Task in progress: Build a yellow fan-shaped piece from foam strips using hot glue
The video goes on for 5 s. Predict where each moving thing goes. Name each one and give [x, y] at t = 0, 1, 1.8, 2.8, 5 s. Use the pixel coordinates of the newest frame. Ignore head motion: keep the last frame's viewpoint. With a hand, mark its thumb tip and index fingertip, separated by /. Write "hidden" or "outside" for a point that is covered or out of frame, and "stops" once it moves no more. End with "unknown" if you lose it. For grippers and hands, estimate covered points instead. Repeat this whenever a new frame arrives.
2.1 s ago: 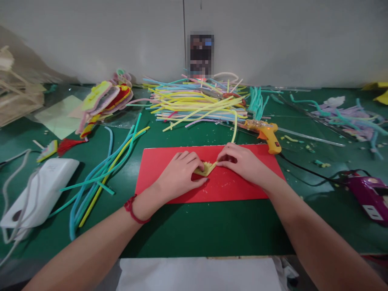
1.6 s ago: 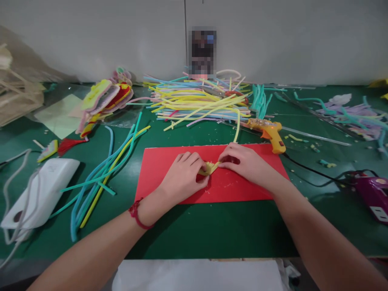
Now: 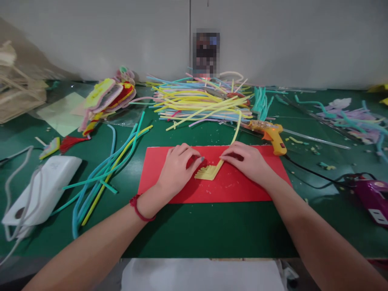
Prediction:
yellow fan-shaped foam piece: [207, 172] [210, 174] [207, 170] [207, 159] [195, 162]
long yellow foam strip: [236, 136] [233, 141] [246, 134] [253, 135] [253, 141]
left hand: [201, 158]/[200, 160] [206, 169]/[204, 170] [207, 167]/[203, 172] [199, 153]/[199, 161] unknown
right hand: [222, 156]/[222, 160] [229, 142]/[234, 142] [220, 155]/[222, 156] [229, 144]/[229, 146] [217, 152]/[220, 154]

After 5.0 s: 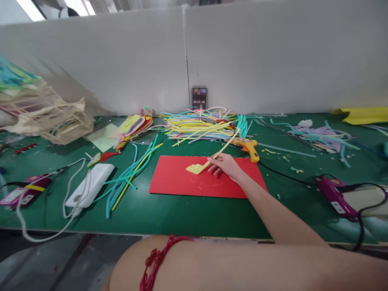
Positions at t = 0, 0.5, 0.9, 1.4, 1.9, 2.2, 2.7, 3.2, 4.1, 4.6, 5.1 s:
long yellow foam strip: [224, 148] [222, 153] [215, 152] [215, 152] [215, 152] [215, 152] [215, 152] [215, 152] [215, 152] [211, 157] [213, 158]
scissors with red and yellow handles: [220, 120] [220, 120] [220, 120] [220, 120] [220, 120] [220, 120] [220, 120] [220, 120] [230, 89] [227, 137] [223, 152]
right hand: [208, 159]/[210, 160] [206, 161]/[213, 168] [207, 141]/[208, 145] [243, 138]/[245, 140] [247, 148]/[249, 151] [254, 147]/[255, 149] [253, 147]/[254, 147] [225, 121]/[223, 122] [230, 90]/[226, 88] [220, 139]/[228, 140] [221, 159]/[221, 145]

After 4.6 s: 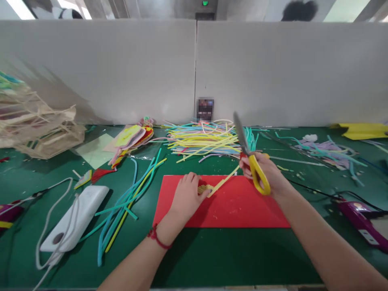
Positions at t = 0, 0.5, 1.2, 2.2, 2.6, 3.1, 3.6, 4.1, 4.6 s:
yellow fan-shaped foam piece: [206, 190] [208, 190] [206, 185] [200, 182] [192, 174] [194, 176] stops
long yellow foam strip: [227, 178] [230, 179] [229, 177] [228, 171] [222, 149] [230, 151] [230, 158] stops
scissors with red and yellow handles: [249, 158] [241, 172] [249, 179] [246, 181] [250, 190] [246, 193] [243, 194] stops
left hand: [208, 190]/[201, 183] [208, 195]/[203, 188] [207, 188]/[208, 186] [207, 183]/[204, 183] [199, 173]/[193, 172] [201, 174]/[195, 173] [206, 178]/[200, 176] stops
right hand: [242, 159]/[248, 160] [242, 182]/[237, 164] [241, 179]/[244, 190] [241, 183]/[234, 185] [246, 204]/[238, 190] [238, 202]/[234, 189] [235, 200]/[233, 191] [233, 202]/[233, 194] [233, 202]/[233, 194]

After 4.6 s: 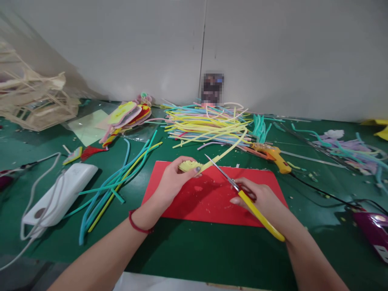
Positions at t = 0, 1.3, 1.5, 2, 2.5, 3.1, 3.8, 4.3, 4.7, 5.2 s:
yellow fan-shaped foam piece: [190, 167] [191, 167] [191, 167] [190, 167] [193, 169] [193, 168] [193, 169] [200, 172] [204, 175] [206, 180]
long yellow foam strip: [231, 149] [235, 150] [235, 148] [232, 147] [235, 144] [238, 150] [231, 149] [222, 138] stops
scissors with red and yellow handles: [239, 192] [239, 192] [239, 193] [237, 192] [236, 193] [236, 195] [236, 195] [240, 179] [245, 170] [244, 167]
left hand: [200, 169]/[195, 163] [200, 170]/[196, 164] [201, 171]/[196, 165] [200, 169]/[196, 164] [201, 172]/[197, 166] [201, 171]/[198, 165] [202, 172]/[198, 166] [204, 175]/[202, 172] [202, 177]/[204, 173] [199, 175]/[206, 176]
right hand: [229, 197]/[230, 189] [230, 199]/[229, 187] [230, 199]/[229, 186] [226, 198]/[227, 185] [226, 201]/[227, 186] [227, 204]/[227, 187] [226, 200]/[226, 188] [232, 184]/[235, 174] [243, 176]/[247, 167] [248, 175]/[251, 159]

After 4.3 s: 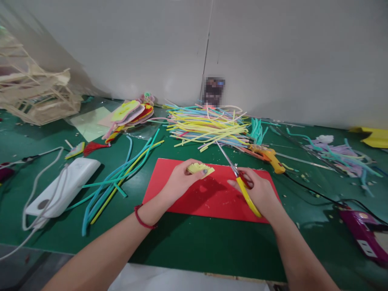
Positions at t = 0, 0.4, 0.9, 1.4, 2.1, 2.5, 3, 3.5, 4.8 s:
yellow fan-shaped foam piece: [201, 169] [205, 172] [206, 177] [205, 180] stops
long yellow foam strip: [221, 137] [221, 137] [221, 137] [221, 137] [214, 136] [235, 124] [225, 162] [232, 162] [230, 171]
scissors with red and yellow handles: [238, 177] [242, 169] [241, 166] [245, 168] stops
left hand: [205, 172]/[203, 169] [203, 174]/[205, 171] [200, 173]/[206, 173] [194, 168]/[199, 166] [187, 169]/[196, 165] [188, 162]/[193, 157] [203, 169]/[204, 158] [194, 160]/[193, 160] [175, 153]/[179, 140]
right hand: [231, 182]/[234, 173] [241, 175]/[245, 167] [246, 175]/[249, 160] [254, 163]/[250, 162] [219, 135]/[215, 138] [233, 130]/[226, 131] [237, 167]/[231, 166] [241, 168]/[240, 169] [233, 176]/[235, 180]

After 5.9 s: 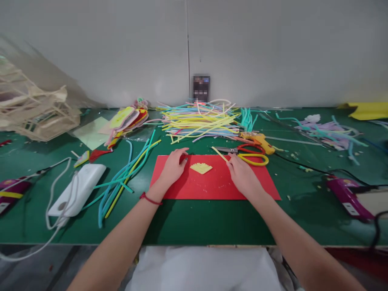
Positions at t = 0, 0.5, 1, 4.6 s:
long yellow foam strip: [228, 162] [234, 175] [227, 174] [220, 205]
left hand: [184, 160]/[189, 150] [185, 173]/[192, 165] [186, 172]/[192, 171] unknown
right hand: [229, 161]/[226, 163] [237, 179]/[231, 177] [232, 179]/[227, 176] [208, 197]/[211, 199]

